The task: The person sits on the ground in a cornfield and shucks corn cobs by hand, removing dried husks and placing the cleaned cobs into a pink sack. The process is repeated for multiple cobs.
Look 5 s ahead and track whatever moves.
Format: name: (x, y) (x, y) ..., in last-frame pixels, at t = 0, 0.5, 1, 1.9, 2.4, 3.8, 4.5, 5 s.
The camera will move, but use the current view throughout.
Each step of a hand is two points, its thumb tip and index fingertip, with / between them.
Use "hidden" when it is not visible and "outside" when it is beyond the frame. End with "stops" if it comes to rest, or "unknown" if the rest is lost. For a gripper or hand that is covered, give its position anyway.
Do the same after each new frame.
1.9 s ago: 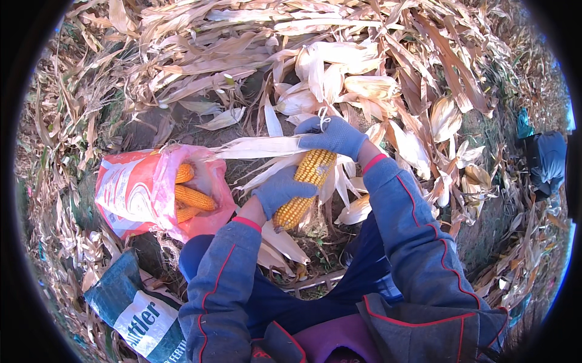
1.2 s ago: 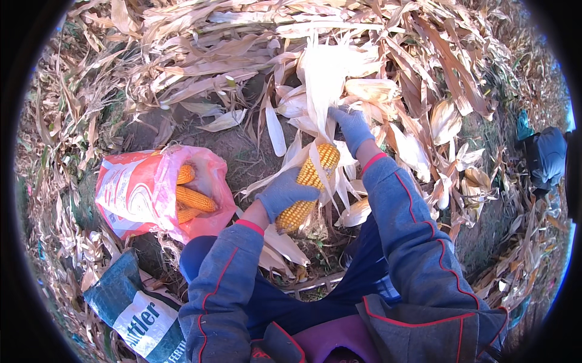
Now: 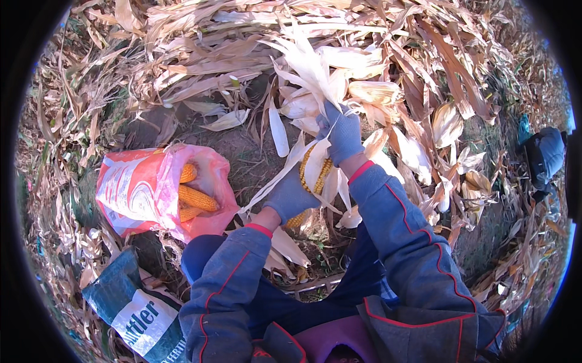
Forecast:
yellow corn cob with peeled-back husk: (309, 181) (302, 186) (300, 192) (315, 190) (285, 198) (191, 185) hidden hidden
pink woven sack: (165, 191) (165, 191) (165, 191) (165, 191) (165, 191) (182, 193) (173, 181) (166, 176)
bunch of dried corn husks: (309, 71) (322, 71) (312, 152) (340, 73) (327, 78) (377, 101) stops
left hand: (326, 201)/(315, 164) (315, 181)/(312, 169) (318, 194)/(305, 169) (327, 198)/(319, 176) (292, 208)/(279, 191) (167, 145)/(173, 150) (151, 126)/(161, 125) (121, 115)/(134, 110)
right hand: (327, 102)/(321, 109) (344, 97)/(351, 94) (311, 158)/(302, 131) (337, 94)/(330, 111) (336, 102)/(337, 112) (353, 145)/(357, 147) (316, 165)/(321, 161) (283, 173)/(289, 171)

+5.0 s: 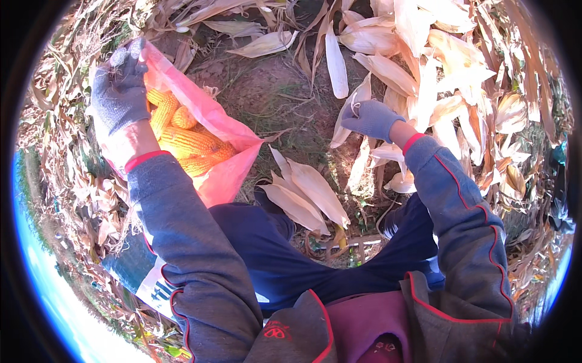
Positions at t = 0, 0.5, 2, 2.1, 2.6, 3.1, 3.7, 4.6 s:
pink woven sack: (182, 132) (177, 127) (174, 98) (180, 100) (193, 112) stops
large ear of corn: (402, 181) hidden hidden hidden hidden (420, 191) (417, 189) (422, 181)
left hand: (106, 63)/(127, 49) (123, 67)/(145, 59) (187, 68)/(190, 64) (207, 70)/(209, 66) (280, 110)/(268, 107) (364, 127)/(359, 103) (360, 157)/(347, 137) (365, 167)/(356, 144)
right hand: (344, 124)/(349, 121) (248, 156)/(251, 164) (282, 67)/(288, 65) (254, 79)/(257, 74) (357, 65)/(360, 63) (413, 186)/(414, 167) (408, 173)/(408, 149) (407, 117)/(415, 126)

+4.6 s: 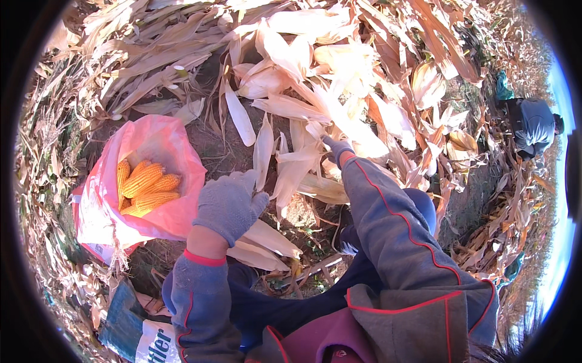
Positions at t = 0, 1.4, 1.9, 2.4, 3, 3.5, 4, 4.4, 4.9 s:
large ear of corn: (323, 189) (288, 192) (255, 178) (345, 183) (450, 81) (381, 170) (369, 164) (357, 158) (257, 236)
left hand: (261, 196)/(250, 181) (247, 191)/(230, 180) (257, 163)/(243, 149) (247, 141)/(267, 135) (237, 153)/(239, 147) (246, 165)/(239, 155) (259, 180)/(249, 167) (265, 182)/(248, 162) (207, 148)/(235, 187)
right hand: (319, 138)/(333, 143) (284, 183)/(283, 170) (260, 137)/(251, 133) (269, 158)/(249, 140) (443, 81)/(445, 73) (379, 168)/(379, 163) (364, 192)/(368, 184) (357, 177)/(360, 158) (316, 131)/(314, 96)

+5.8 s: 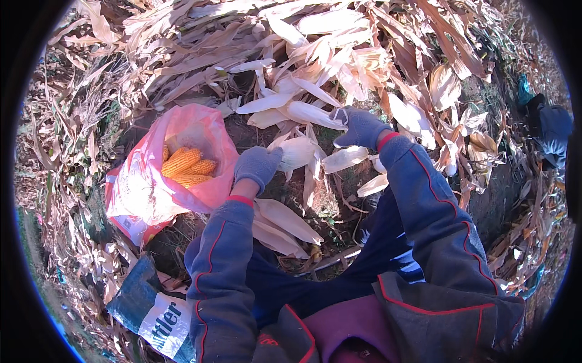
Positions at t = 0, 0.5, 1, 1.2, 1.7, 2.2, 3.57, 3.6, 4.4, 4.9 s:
large ear of corn: (296, 152) (300, 149) (300, 144) (301, 140) (301, 132) (299, 95) (265, 118) (264, 116) (269, 117) (262, 122)
left hand: (283, 147)/(272, 156) (283, 141)/(275, 154) (274, 137)/(271, 155) (279, 131)/(280, 152) (272, 126)/(274, 148) (257, 112)/(263, 120) (244, 126)/(243, 134) (247, 126)/(246, 135) (273, 124)/(275, 121) (267, 121)/(269, 120)
right hand: (341, 142)/(337, 119) (332, 148)/(325, 123) (331, 143)/(325, 122) (334, 141)/(328, 118) (327, 140)/(317, 110) (306, 99)/(310, 90) (282, 133)/(280, 138) (283, 128)/(280, 133) (298, 145)/(300, 129) (290, 133)/(293, 124)

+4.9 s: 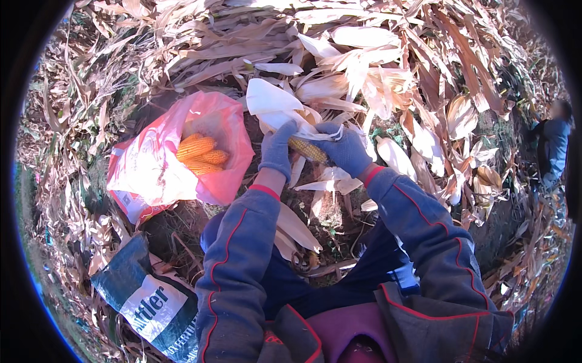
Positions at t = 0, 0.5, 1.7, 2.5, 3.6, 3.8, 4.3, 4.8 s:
large ear of corn: (287, 123) (302, 126) (314, 139) (309, 125) (332, 140) (307, 142) (314, 135) (336, 139)
bunch of dried corn husks: hidden hidden hidden hidden hidden hidden (333, 91) (350, 74)
left hand: (293, 123)/(294, 122) (294, 117)/(304, 116) (305, 158)/(305, 129) (297, 145)/(297, 122) (320, 160)/(318, 133) (305, 159)/(293, 139) (312, 146)/(313, 144) (331, 155)/(332, 149)
right hand: (314, 140)/(318, 131) (316, 135)/(319, 131) (390, 99)/(395, 96) (323, 126)/(355, 91) (381, 91)/(378, 94) (363, 93)/(363, 95) (336, 113)/(338, 116) (360, 91)/(359, 91)

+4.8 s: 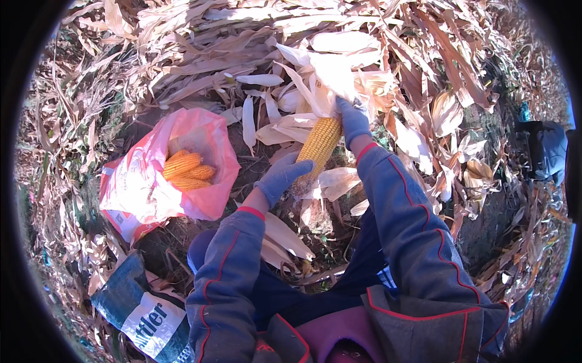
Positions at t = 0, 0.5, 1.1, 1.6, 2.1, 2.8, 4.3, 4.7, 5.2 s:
large ear of corn: (317, 148) (309, 145) (312, 145) (316, 155) (310, 156) (305, 159) (315, 150) (323, 152) (297, 150)
bunch of dried corn husks: (327, 82) (329, 67) (337, 72) (343, 67) (292, 116) (287, 124) (334, 73) (336, 61) (329, 96)
left hand: (312, 164)/(314, 159) (313, 170)/(293, 153) (319, 172)/(311, 150) (323, 175)/(324, 158) (300, 174)/(287, 154) (289, 165)/(289, 151) (323, 175)/(321, 156) (323, 168)/(330, 165) (309, 168)/(303, 163)
right hand: (339, 97)/(338, 98) (336, 91)/(329, 92) (342, 79)/(332, 85) (345, 76)/(338, 88) (322, 101)/(317, 110) (307, 134)/(312, 123) (356, 68)/(348, 79) (357, 66)/(351, 72) (345, 88)/(363, 75)

